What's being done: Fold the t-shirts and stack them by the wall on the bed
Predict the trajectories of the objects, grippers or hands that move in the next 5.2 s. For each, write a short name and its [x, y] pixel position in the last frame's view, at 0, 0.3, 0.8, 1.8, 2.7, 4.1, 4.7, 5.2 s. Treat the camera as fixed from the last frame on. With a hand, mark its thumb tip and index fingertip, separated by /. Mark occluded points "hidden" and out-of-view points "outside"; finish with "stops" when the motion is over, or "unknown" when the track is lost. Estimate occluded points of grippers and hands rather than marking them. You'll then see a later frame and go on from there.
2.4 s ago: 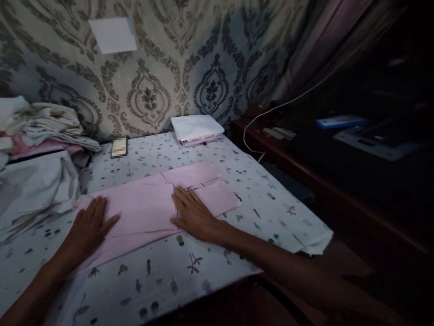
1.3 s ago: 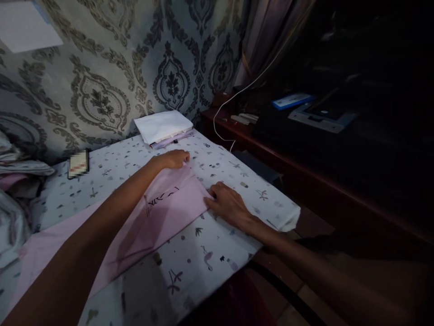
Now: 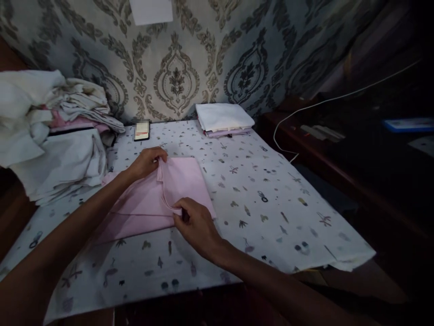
pink t-shirt: [159, 196] [158, 196] [157, 196] [161, 198] [166, 195] [182, 186] [179, 188] [183, 191]
left hand: [157, 164]/[166, 163] [158, 165]/[161, 159] [159, 167]/[160, 163] [171, 161]/[170, 162] [192, 154]/[190, 158] [201, 217]/[201, 216] [193, 220]/[197, 222] [176, 187]/[176, 186]
right hand: [179, 214]/[173, 213] [175, 217]/[168, 216] [169, 221]/[164, 222] [203, 195]/[206, 194] [205, 202]/[211, 205] [239, 213]/[234, 207] [237, 214]/[231, 212] [203, 214]/[199, 221]

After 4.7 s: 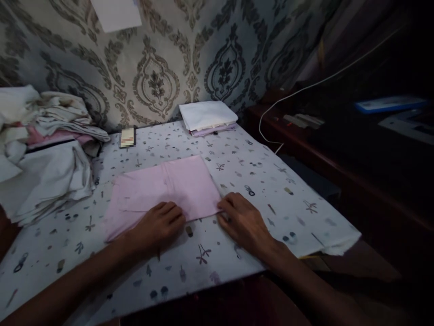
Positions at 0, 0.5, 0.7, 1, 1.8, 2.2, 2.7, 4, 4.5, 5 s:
pink t-shirt: [163, 192] [167, 195] [165, 191] [164, 192] [165, 193] [165, 194] [165, 193] [127, 201] [122, 199] [122, 203]
left hand: [179, 223]/[183, 225] [160, 191]/[160, 191] [169, 212]/[167, 210] [177, 203]/[170, 201] [162, 189]/[160, 184] [186, 203]/[178, 179] [179, 184]/[171, 167] [110, 177]/[122, 187] [113, 195]/[114, 188] unknown
right hand: [222, 212]/[216, 210] [188, 216]/[185, 223] [188, 213]/[186, 217] [190, 211]/[190, 215] [182, 224]/[179, 226] [208, 188]/[211, 178] unknown

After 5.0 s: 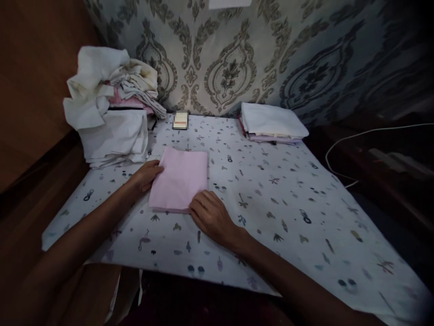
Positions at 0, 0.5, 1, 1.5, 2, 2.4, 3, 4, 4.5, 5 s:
right hand: [190, 206]/[191, 213] [176, 221]/[174, 195] [210, 146]/[206, 151] [198, 152]/[209, 157] [213, 177]/[209, 174] [214, 226]/[210, 223] [204, 230]/[208, 226] [187, 222]/[187, 196] [190, 223]/[188, 195] [200, 187]/[196, 173]

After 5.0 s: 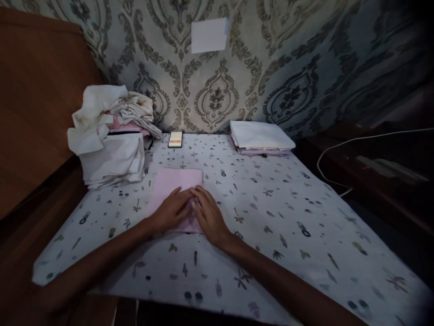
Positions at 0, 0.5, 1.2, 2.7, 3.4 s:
pink t-shirt: [176, 197] [176, 197] [176, 199] [217, 205] [215, 204]
left hand: [191, 204]/[196, 192] [174, 183]/[178, 172] [183, 168]/[180, 169] [190, 195]/[185, 186] [204, 184]/[201, 171]
right hand: [192, 203]/[188, 190] [146, 240]/[142, 217] [200, 207]/[200, 210] [252, 198]/[254, 186] [236, 190]/[241, 182]

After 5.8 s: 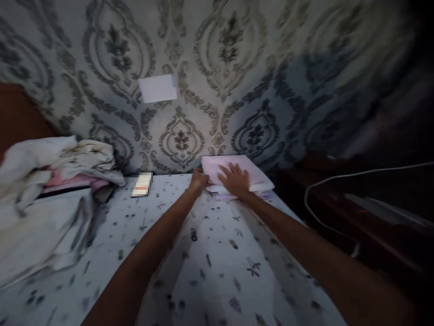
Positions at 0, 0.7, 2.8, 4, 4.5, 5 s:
white t-shirt with dark stripes: [44, 234] [16, 245] [154, 287] outside outside [175, 293]
right hand: [219, 175]/[219, 166] [188, 236]/[184, 233] [241, 287]/[251, 259] outside [221, 311]/[215, 308] [192, 181]/[192, 178]

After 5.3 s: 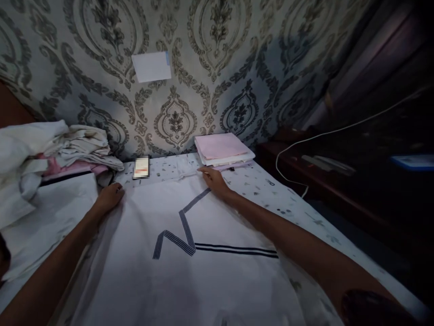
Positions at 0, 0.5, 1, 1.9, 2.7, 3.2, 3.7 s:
white t-shirt with dark stripes: [190, 243] [189, 247] [189, 244] [188, 251] [192, 267] [190, 257] [189, 254]
left hand: [121, 191]/[122, 193] [195, 186]/[198, 181] [172, 169]/[171, 165] [228, 274]/[234, 256] outside outside/[187, 288] [82, 311]/[68, 310]
right hand: [204, 175]/[197, 171] [222, 194]/[216, 191] [224, 193]/[217, 191] [301, 291]/[286, 266] outside outside/[210, 310] outside

